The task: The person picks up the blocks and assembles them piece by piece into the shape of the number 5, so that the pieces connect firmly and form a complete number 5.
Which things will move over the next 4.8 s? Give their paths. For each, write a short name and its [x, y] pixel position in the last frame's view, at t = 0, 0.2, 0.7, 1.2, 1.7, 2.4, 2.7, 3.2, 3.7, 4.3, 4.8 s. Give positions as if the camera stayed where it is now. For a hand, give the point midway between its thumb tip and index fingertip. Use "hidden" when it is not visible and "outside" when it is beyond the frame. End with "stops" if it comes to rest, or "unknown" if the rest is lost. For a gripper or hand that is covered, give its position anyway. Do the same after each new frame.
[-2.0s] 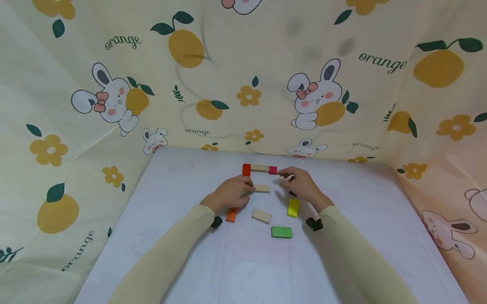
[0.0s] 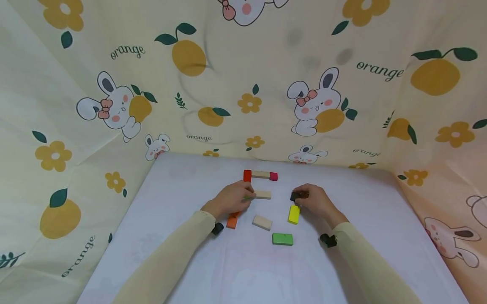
small dark square block: [294, 197] [294, 196] [292, 195] [288, 193] [282, 194] [277, 194] stops
right hand: [299, 196] [298, 196] [296, 193] [293, 192] [287, 193] [282, 193] [280, 194] stops

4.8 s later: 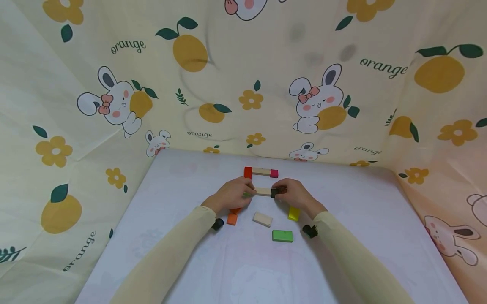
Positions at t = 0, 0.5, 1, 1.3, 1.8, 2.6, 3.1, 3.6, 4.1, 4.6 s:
yellow rectangular block: [294, 214] [294, 214] [294, 214] [294, 214] [294, 211] [294, 210] [290, 207] [285, 205] [280, 204] [277, 204]
right hand: [278, 192] [285, 188] [298, 194] [301, 200] [299, 207] [297, 211] [294, 208] [289, 206] [284, 204] [280, 204]

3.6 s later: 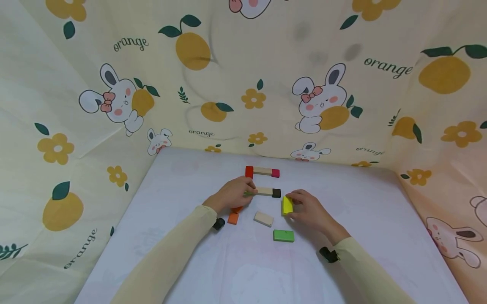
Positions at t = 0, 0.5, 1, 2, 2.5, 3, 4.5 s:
yellow rectangular block: [287, 205] [282, 204] stops
right hand: [290, 206] [285, 204] [282, 204] [280, 204] [280, 204] [279, 197] [280, 198]

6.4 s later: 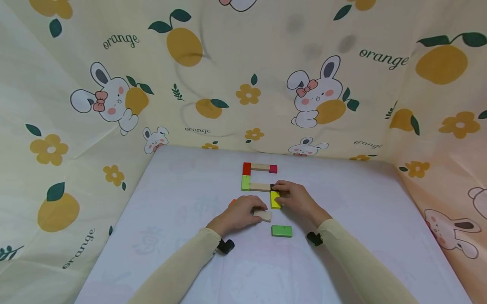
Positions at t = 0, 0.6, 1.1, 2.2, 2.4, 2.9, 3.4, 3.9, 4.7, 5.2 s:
left hand: [269, 214] [273, 214] [277, 215] [278, 215] [278, 215] [278, 215] [278, 214] [279, 213] [290, 229] [289, 231]

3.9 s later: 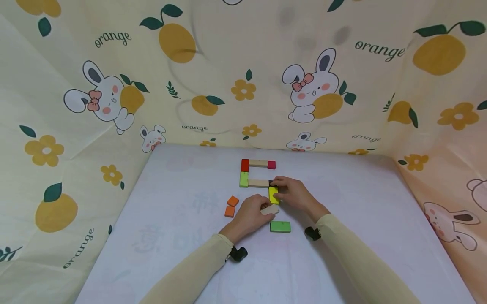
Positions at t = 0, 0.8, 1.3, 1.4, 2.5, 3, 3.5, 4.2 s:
green rectangular block: [280, 226] [280, 226] [280, 227] [280, 227] [269, 216] [253, 211] [251, 218] [251, 217]
left hand: [277, 210] [288, 225] [287, 227] [287, 227] [277, 216] [259, 211] [259, 216] [259, 217]

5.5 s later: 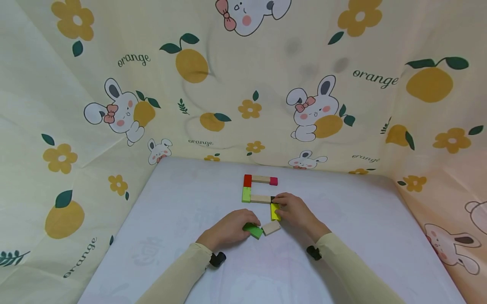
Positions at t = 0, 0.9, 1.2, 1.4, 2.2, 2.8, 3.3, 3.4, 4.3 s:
left hand: [260, 229] [247, 209] [242, 210] [242, 212] [244, 214] [248, 213] [250, 215] [251, 216] [251, 220]
right hand: [278, 207] [273, 225] [271, 231] [270, 235] stops

